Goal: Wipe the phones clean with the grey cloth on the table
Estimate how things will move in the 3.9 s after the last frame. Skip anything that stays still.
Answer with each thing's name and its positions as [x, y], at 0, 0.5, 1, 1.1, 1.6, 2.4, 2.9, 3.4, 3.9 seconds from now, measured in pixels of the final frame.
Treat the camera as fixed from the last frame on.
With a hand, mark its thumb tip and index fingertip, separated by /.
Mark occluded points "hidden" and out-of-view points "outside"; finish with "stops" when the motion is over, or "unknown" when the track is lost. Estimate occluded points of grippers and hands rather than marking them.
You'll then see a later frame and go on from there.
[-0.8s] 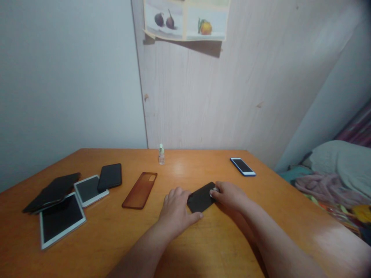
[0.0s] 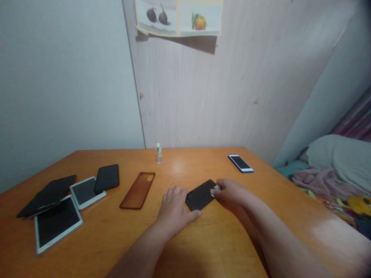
small grey cloth: [215, 190] [213, 191] [213, 185] [217, 184] [215, 186] [214, 185] [209, 186] [210, 183] [215, 179]
right hand: [214, 192]/[218, 193] [211, 192]/[216, 193] [212, 186]/[217, 188] [214, 183]/[220, 187] [213, 186]/[219, 189] [211, 185]/[217, 187] [207, 186]/[213, 188] [207, 184]/[214, 186] [209, 180]/[216, 183]

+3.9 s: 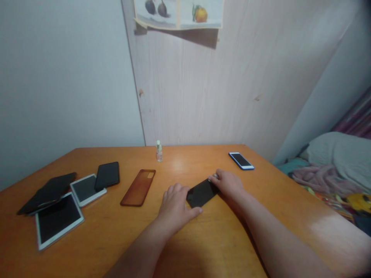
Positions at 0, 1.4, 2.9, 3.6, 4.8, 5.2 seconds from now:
small grey cloth: [215, 177] [215, 177] [215, 178] [222, 184] [213, 179] [215, 182]
right hand: [210, 178]/[216, 181] [209, 177]/[217, 181] [211, 179]/[219, 181] [216, 187]/[224, 188] [208, 181]/[217, 183] [209, 185]/[219, 187]

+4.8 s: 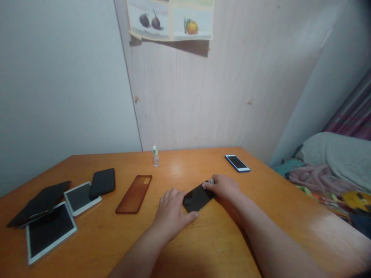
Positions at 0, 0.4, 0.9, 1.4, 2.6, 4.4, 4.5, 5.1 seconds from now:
small grey cloth: [210, 182] [212, 186] [211, 186] [211, 187] [209, 190] [213, 176] [214, 176] [209, 179]
left hand: [196, 214]/[188, 198] [196, 215]/[189, 198] [196, 215]/[188, 198] [196, 215]/[188, 198] [197, 216]/[189, 198] [183, 189]/[181, 202] [182, 189]/[180, 201] [190, 211]/[187, 195]
right hand: [204, 184]/[214, 186] [206, 189]/[216, 190] [205, 190]/[215, 191] [205, 190]/[214, 191] [204, 196]/[211, 195] [213, 170]/[217, 177] [212, 170]/[217, 178] [207, 178]/[210, 183]

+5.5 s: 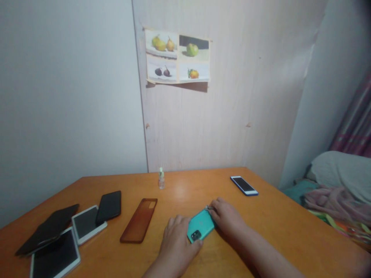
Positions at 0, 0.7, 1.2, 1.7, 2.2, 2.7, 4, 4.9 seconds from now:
small grey cloth: [209, 208] [205, 208] [201, 210] [197, 212] hidden hidden [218, 214] [213, 217]
left hand: [198, 242]/[194, 230] [192, 243]/[189, 220] [193, 242]/[188, 219] [193, 242]/[188, 217] [193, 241]/[189, 218] [195, 242]/[190, 219] [197, 244]/[193, 230] [197, 243]/[193, 229]
right hand: [210, 210]/[211, 212] [203, 219]/[201, 211] [198, 224]/[197, 211] [197, 225]/[195, 212] [194, 229]/[193, 214] [195, 229]/[194, 214] [220, 218]/[217, 219] [214, 221]/[214, 223]

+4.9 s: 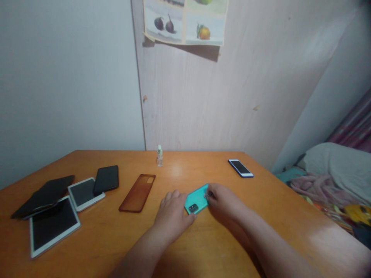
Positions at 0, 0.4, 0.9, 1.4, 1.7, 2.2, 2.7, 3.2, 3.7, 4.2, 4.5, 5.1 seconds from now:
small grey cloth: [209, 194] [211, 196] [200, 203] [198, 200] [196, 200] [196, 195] [195, 190] [208, 185] [201, 190] hidden hidden hidden
left hand: [193, 215]/[190, 203] [193, 215]/[190, 203] [192, 214]/[190, 204] [192, 215]/[190, 205] [193, 215]/[190, 205] [191, 214]/[184, 186] [192, 215]/[182, 184] [192, 215]/[184, 187] [192, 214]/[185, 189] [193, 215]/[189, 199] [194, 215]/[190, 204] [195, 215]/[190, 205]
right hand: [210, 197]/[209, 199] [213, 201]/[211, 202] [206, 203]/[206, 206] [202, 200]/[203, 207] [200, 204]/[199, 204] [194, 209]/[188, 200] [196, 200]/[192, 192] [204, 192]/[205, 184] [197, 202]/[198, 190] [197, 207]/[196, 195] [199, 204]/[197, 196] [199, 211]/[197, 200]

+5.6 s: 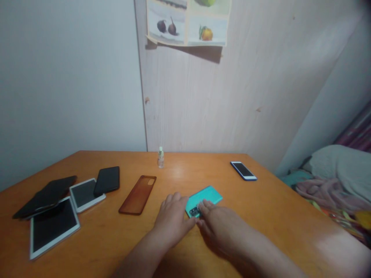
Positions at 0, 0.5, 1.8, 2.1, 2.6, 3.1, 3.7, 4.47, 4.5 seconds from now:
small grey cloth: [198, 211] [208, 204] [204, 192] [188, 203] [200, 191] [206, 187] [209, 193] [214, 202] [210, 203]
left hand: [195, 219]/[191, 209] [195, 219]/[191, 209] [194, 218]/[189, 198] [191, 217]/[185, 188] [193, 218]/[184, 187] [194, 219]/[185, 189] [195, 218]/[188, 195] [195, 219]/[192, 208] [195, 219]/[191, 208]
right hand: [203, 217]/[202, 212] [208, 212]/[208, 211] [201, 204]/[200, 197] [193, 213]/[188, 205] [201, 198]/[199, 191] [202, 198]/[203, 189] [201, 213]/[198, 200] [213, 209]/[214, 207] [211, 211]/[212, 209]

